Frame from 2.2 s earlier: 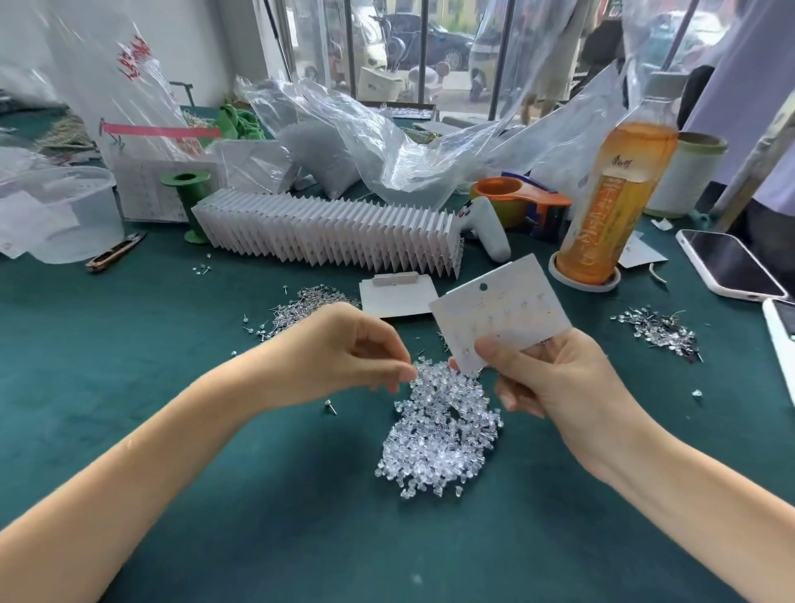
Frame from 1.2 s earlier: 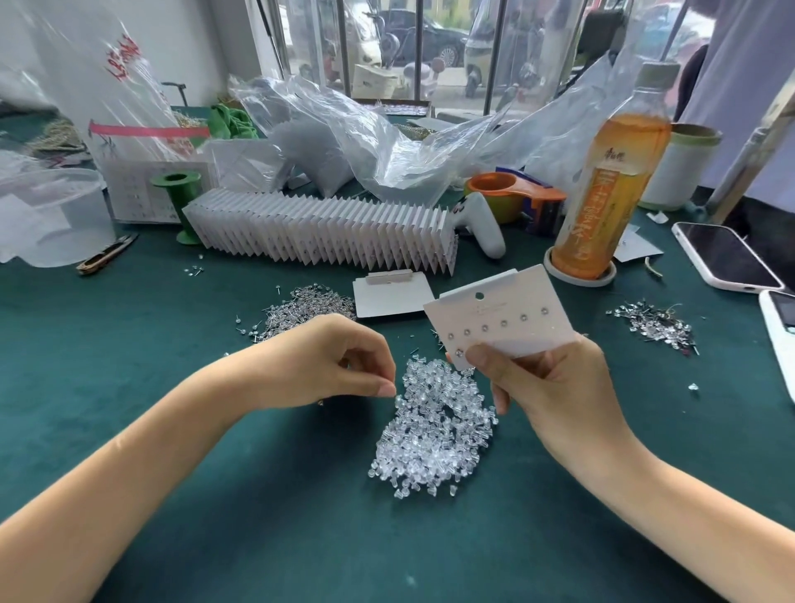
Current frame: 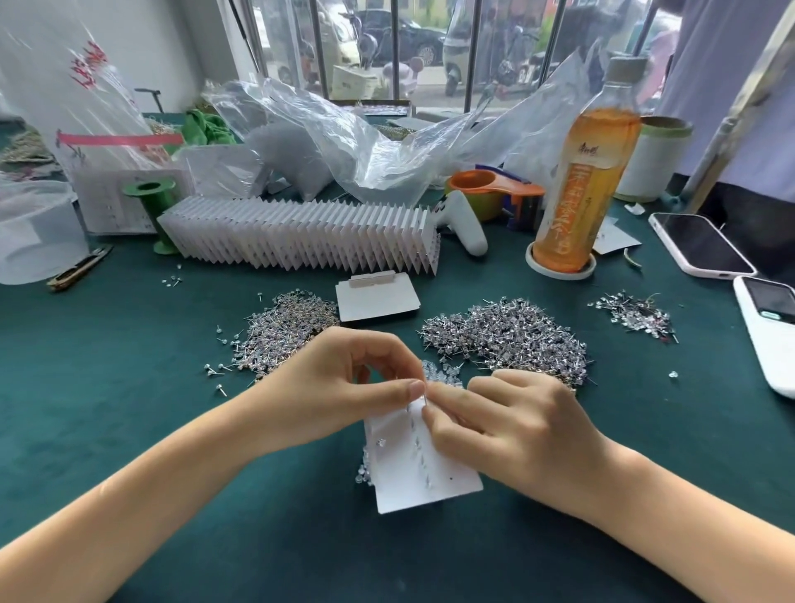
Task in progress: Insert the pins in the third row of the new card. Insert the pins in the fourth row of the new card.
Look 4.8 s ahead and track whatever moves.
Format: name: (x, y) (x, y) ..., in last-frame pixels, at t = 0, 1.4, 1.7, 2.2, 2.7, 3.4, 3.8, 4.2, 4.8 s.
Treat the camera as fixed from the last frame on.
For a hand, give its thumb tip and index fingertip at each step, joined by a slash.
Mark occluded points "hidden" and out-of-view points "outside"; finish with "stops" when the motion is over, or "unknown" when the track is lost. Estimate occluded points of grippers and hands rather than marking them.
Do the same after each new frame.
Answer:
white earring display card: (419, 454) (416, 452) (417, 455) (417, 448) (416, 452) (426, 338) (395, 324) (393, 328) (407, 349)
left hand: (427, 393)/(428, 393) (427, 405)/(429, 406) (430, 407)/(432, 407) (424, 402)/(426, 402) (427, 403)/(429, 399) (424, 367)/(414, 287) (411, 355)/(391, 268) (408, 358)/(390, 267) (420, 385)/(401, 280)
right hand: (445, 394)/(436, 415) (436, 390)/(443, 418) (438, 390)/(447, 423) (436, 390)/(446, 423) (433, 389)/(446, 421) (455, 335)/(465, 356) (475, 328)/(482, 329) (461, 359)/(468, 354) (431, 342)/(427, 338)

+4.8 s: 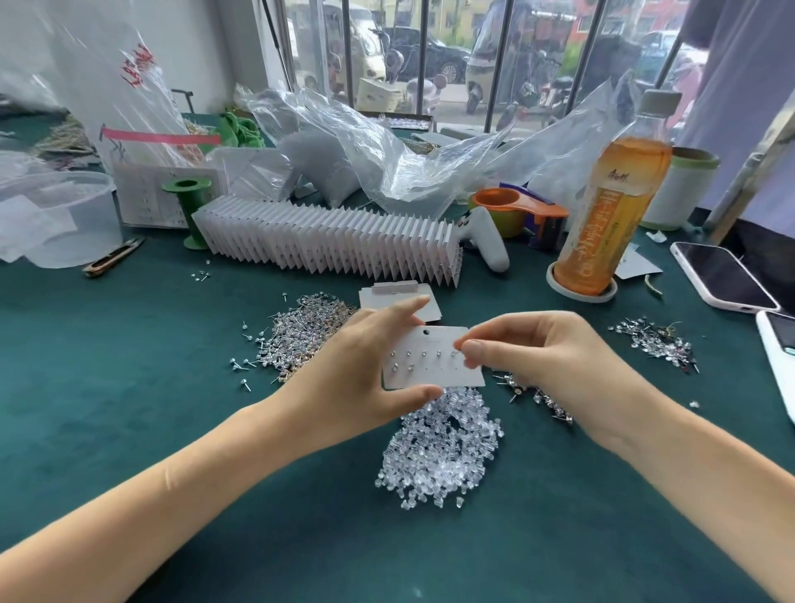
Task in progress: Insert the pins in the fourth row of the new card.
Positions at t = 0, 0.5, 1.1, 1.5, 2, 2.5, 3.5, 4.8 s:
white earring display card: (431, 358) (434, 361) (426, 347) (411, 338) (428, 357) (437, 360) (438, 368) (448, 353)
left hand: (441, 394)/(429, 291) (454, 399)/(438, 284) (441, 379)/(420, 280) (429, 366)/(403, 271) (439, 390)/(425, 282) (451, 398)/(439, 288) (452, 401)/(443, 292) (458, 395)/(442, 270)
right hand: (457, 353)/(454, 349) (438, 368)/(436, 358) (494, 334)/(497, 336) (487, 376)/(489, 370) (489, 327)/(497, 332) (475, 363)/(471, 345) (467, 379)/(459, 366) (444, 366)/(439, 358)

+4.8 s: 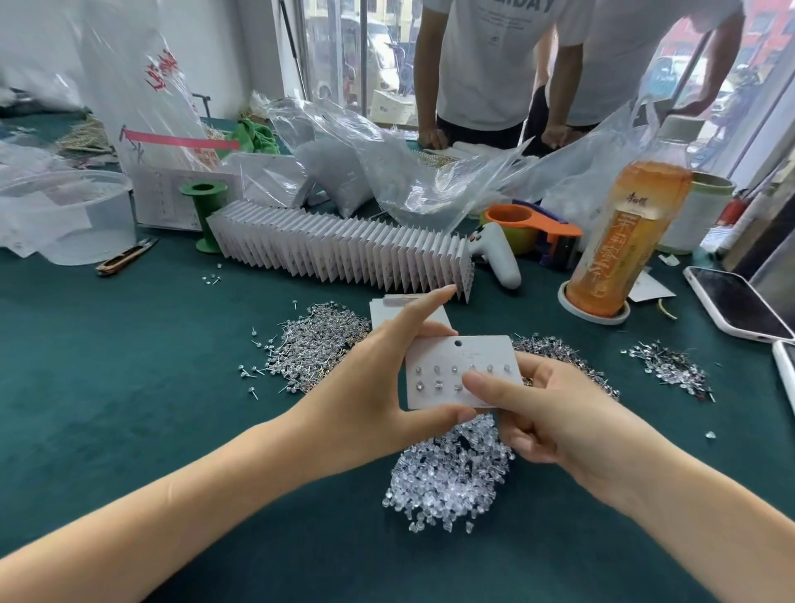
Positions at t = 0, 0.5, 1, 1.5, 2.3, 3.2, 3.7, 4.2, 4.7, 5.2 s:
white earring display card: (462, 372) (462, 377) (497, 346) (514, 344) (448, 446) (449, 464) stops
left hand: (472, 415)/(460, 287) (472, 419)/(461, 290) (422, 330)/(426, 316) (413, 415)/(415, 409) (429, 382)/(438, 370) (461, 428)/(472, 403) stops
right hand: (459, 385)/(452, 376) (455, 396)/(450, 373) (489, 368)/(485, 340) (508, 360)/(510, 332) (471, 434)/(457, 428) (458, 436)/(446, 437) stops

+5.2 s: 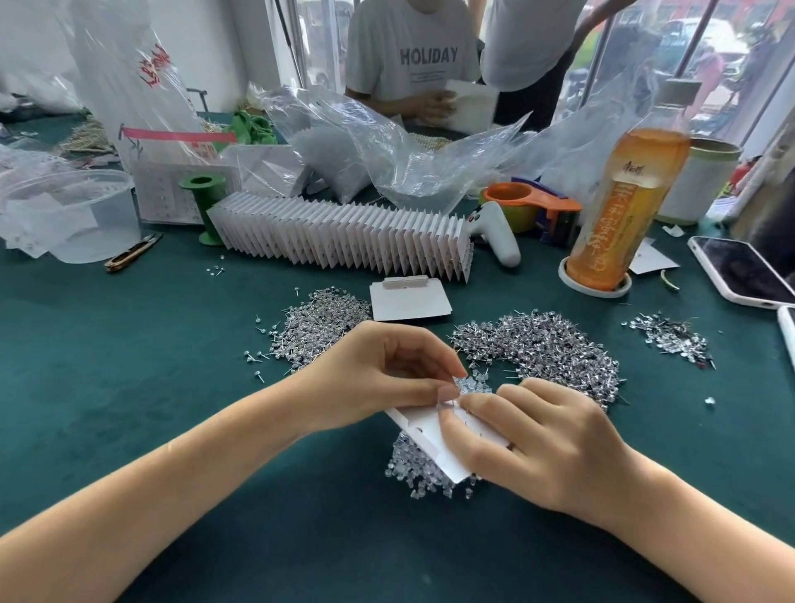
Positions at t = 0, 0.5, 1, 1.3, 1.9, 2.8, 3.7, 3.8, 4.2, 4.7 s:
white earring display card: (447, 434) (447, 438) (451, 389) (510, 332) (492, 345) (447, 433) (449, 436) (449, 436) (450, 439) (441, 446)
left hand: (456, 396)/(466, 377) (457, 401)/(467, 383) (423, 316)/(434, 310) (413, 375)/(419, 369) (423, 373)/(422, 370) (461, 394)/(471, 375) (467, 401)/(473, 390) (467, 401)/(473, 392) (463, 404)/(479, 385) (458, 408)/(475, 392)
right hand: (459, 409)/(447, 409) (459, 407)/(445, 411) (482, 376)/(475, 376) (510, 345)/(518, 318) (494, 356)/(503, 334) (454, 414)/(446, 413) (459, 411)/(448, 415) (460, 411)/(447, 415) (464, 412)/(447, 415) (455, 420)/(439, 422)

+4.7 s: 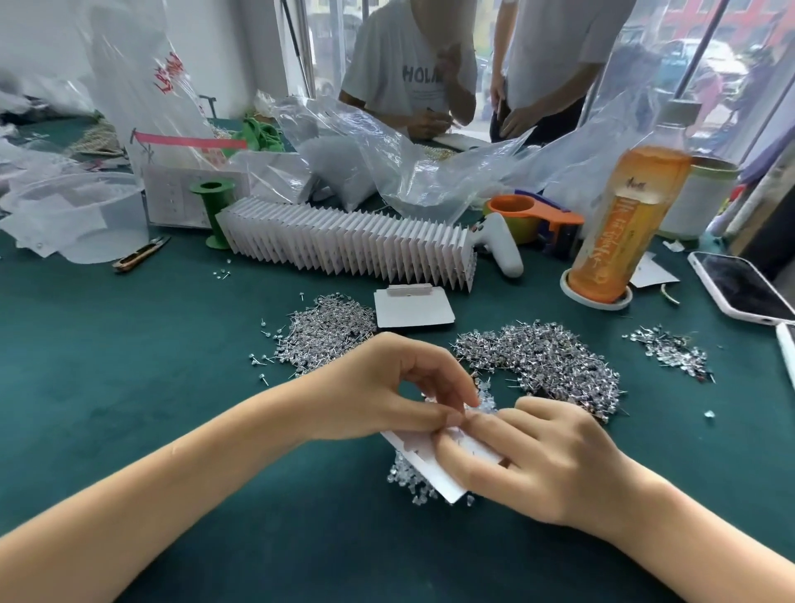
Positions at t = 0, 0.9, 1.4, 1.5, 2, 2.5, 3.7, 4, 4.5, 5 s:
white earring display card: (443, 453) (435, 455) (469, 362) (487, 343) (453, 347) (446, 364) (456, 376) (456, 378) (452, 368) (450, 375)
left hand: (460, 415)/(478, 400) (454, 433)/(481, 408) (459, 288)/(472, 280) (475, 348)/(481, 286) (469, 390)/(472, 297) (456, 402)/(463, 309) (470, 419)/(474, 314) (468, 415)/(474, 315) (470, 407)/(463, 309) (461, 412)/(463, 317)
right hand: (457, 427)/(442, 428) (455, 426)/(443, 436) (476, 376)/(473, 356) (480, 358)/(483, 334) (521, 317)/(517, 327) (515, 386)/(521, 386) (498, 393)/(490, 384) (487, 396)/(480, 385) (534, 393)/(531, 387) (532, 406)/(530, 398)

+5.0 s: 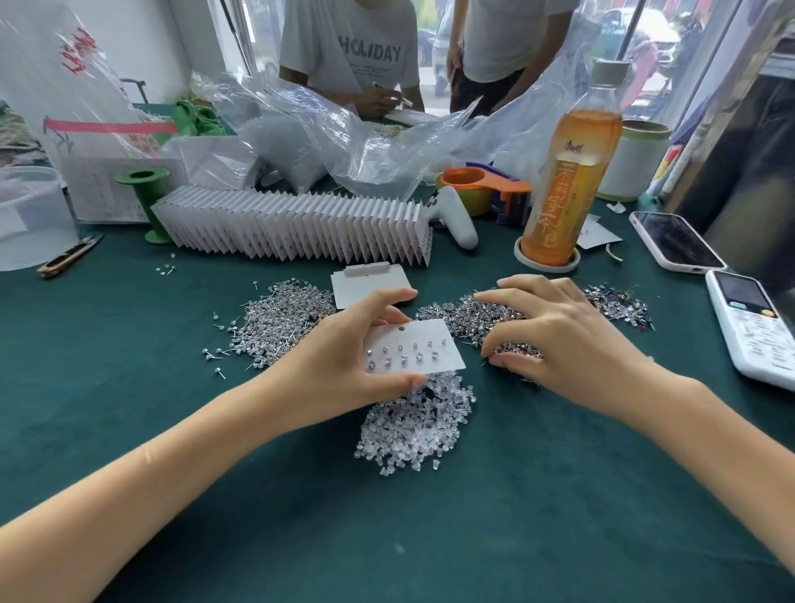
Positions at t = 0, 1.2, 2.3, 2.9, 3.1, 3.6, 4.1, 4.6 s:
white earring display card: (409, 348) (412, 348) (417, 346) (447, 306) (443, 308) (439, 311) (383, 399) (386, 417)
left hand: (422, 382)/(418, 289) (428, 383)/(423, 287) (431, 382)/(427, 281) (384, 350)/(388, 346) (386, 367)/(390, 361) (387, 370)/(393, 364) (400, 343)/(401, 340) (419, 379)/(426, 380)
right hand: (492, 370)/(489, 362) (456, 363)/(445, 349) (442, 353)/(440, 346) (469, 324)/(473, 304) (464, 325)/(469, 305) (466, 324)/(467, 308) (438, 380)/(428, 381) (434, 389)/(416, 397)

